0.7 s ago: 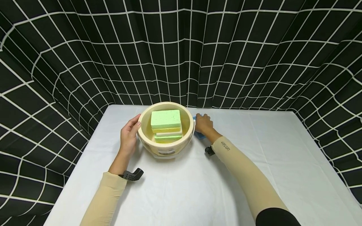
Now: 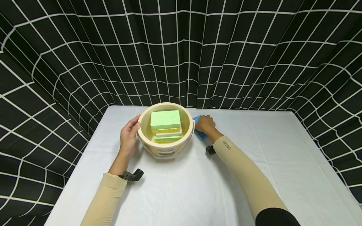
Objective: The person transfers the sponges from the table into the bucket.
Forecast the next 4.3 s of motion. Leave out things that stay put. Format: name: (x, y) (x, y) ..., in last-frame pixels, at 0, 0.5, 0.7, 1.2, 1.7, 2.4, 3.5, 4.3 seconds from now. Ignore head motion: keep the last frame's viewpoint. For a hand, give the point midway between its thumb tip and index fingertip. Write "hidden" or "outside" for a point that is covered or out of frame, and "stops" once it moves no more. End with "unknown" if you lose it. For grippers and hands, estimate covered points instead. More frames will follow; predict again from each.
blue sponge: (200, 128) (201, 125) (201, 119) (198, 106) (189, 100) (168, 107) (161, 119) (164, 119)
right hand: (201, 123) (202, 120) (203, 114) (199, 101) (189, 97) (168, 107) (159, 120) (179, 111)

